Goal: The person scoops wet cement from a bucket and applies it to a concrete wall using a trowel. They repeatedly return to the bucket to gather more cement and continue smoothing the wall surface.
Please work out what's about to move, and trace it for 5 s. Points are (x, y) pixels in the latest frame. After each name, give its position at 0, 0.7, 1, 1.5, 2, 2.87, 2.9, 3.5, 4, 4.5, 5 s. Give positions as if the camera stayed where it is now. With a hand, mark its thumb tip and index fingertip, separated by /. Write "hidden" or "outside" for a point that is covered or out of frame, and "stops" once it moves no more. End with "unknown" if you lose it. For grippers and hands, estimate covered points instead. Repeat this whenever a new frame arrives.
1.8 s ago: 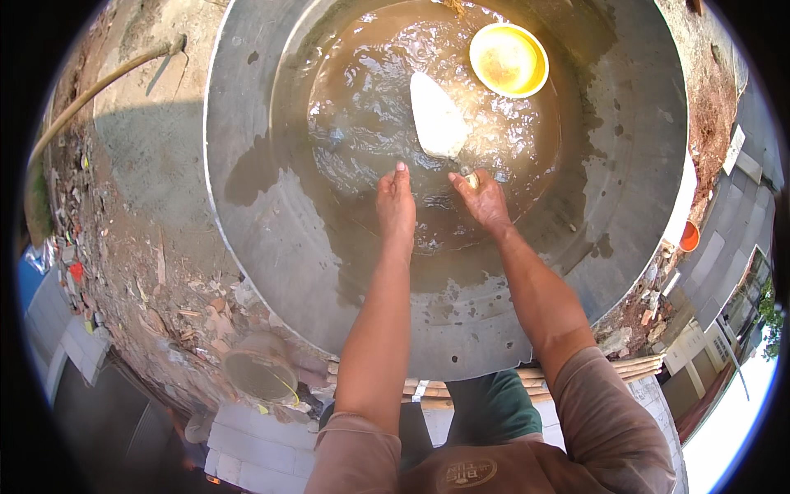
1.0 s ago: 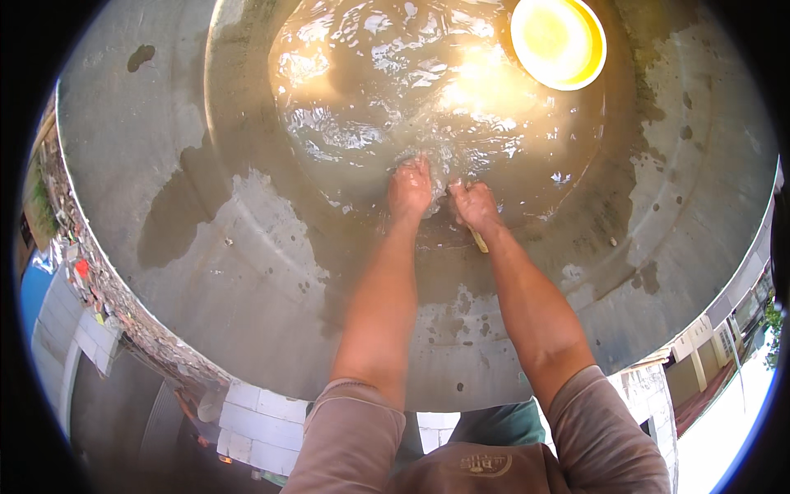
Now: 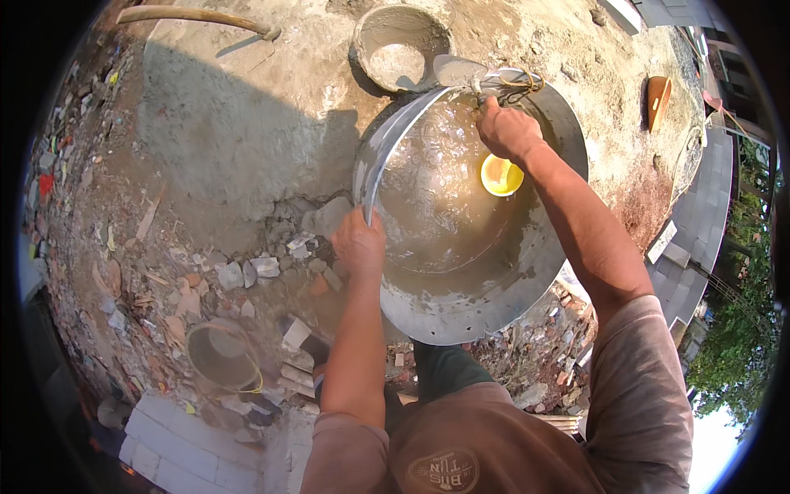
metal trowel with wooden handle: (464, 74) (458, 91) (459, 77) (441, 87) (452, 82) (483, 63) (480, 68) (445, 99) (479, 93) (475, 190) (468, 262)
left hand: (374, 215)/(362, 210) (379, 214)/(368, 215) (388, 211)/(375, 213) (381, 212)/(370, 216) (381, 211)/(372, 216) (393, 214)/(381, 215) (390, 214)/(378, 216) (382, 213)/(373, 216) (381, 213)/(372, 217) (383, 211)/(372, 211) (366, 232)/(344, 228)
right hand: (490, 121)/(497, 114) (485, 135)/(493, 128) (482, 117)/(486, 116) (483, 111)/(497, 114) (489, 114)/(503, 118) (523, 71)/(523, 60) (522, 73)/(522, 63) (518, 130)/(512, 100) (476, 148)/(482, 156) (447, 215)/(455, 218) (471, 293)/(475, 291)

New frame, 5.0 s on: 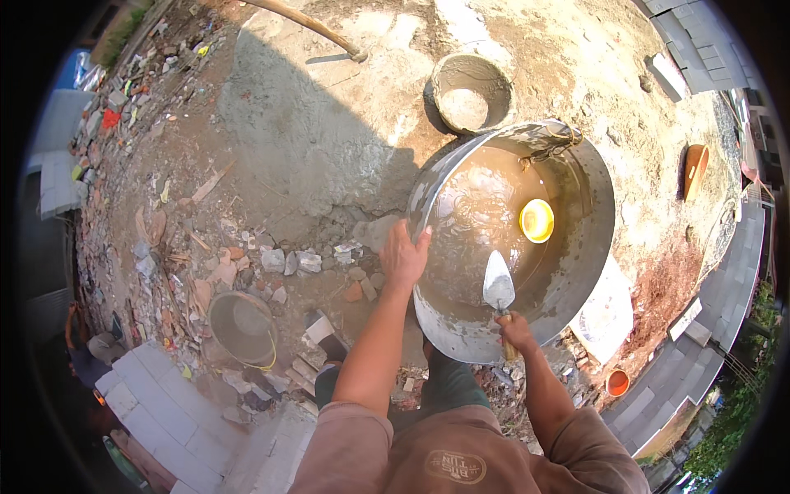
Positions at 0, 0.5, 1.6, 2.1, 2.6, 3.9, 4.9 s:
left hand: (419, 230)/(401, 224) (290, 456)/(295, 462) (193, 386)/(209, 399) (194, 339)/(210, 337) (119, 323)/(128, 321) (101, 309)/(106, 310) (89, 298)/(93, 298)
right hand: (497, 316)/(500, 316) (513, 305)/(512, 308) (326, 190)/(356, 195) (120, 77)/(137, 64) (110, 122)/(127, 113) (41, 197)/(48, 190) (57, 198)/(58, 193)

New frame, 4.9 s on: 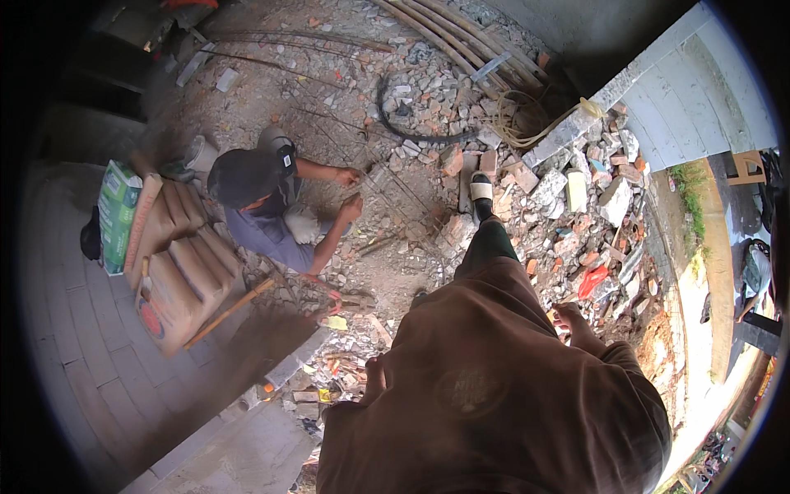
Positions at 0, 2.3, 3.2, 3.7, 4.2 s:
left hand: (381, 350)/(381, 356) (301, 102)/(309, 110) (185, 112)/(187, 115) (203, 126)/(206, 132) (164, 127)/(168, 129)
right hand: (551, 301)/(553, 310) outside (268, 19)/(276, 19) (232, 41)/(240, 37) (135, 58)/(136, 60)

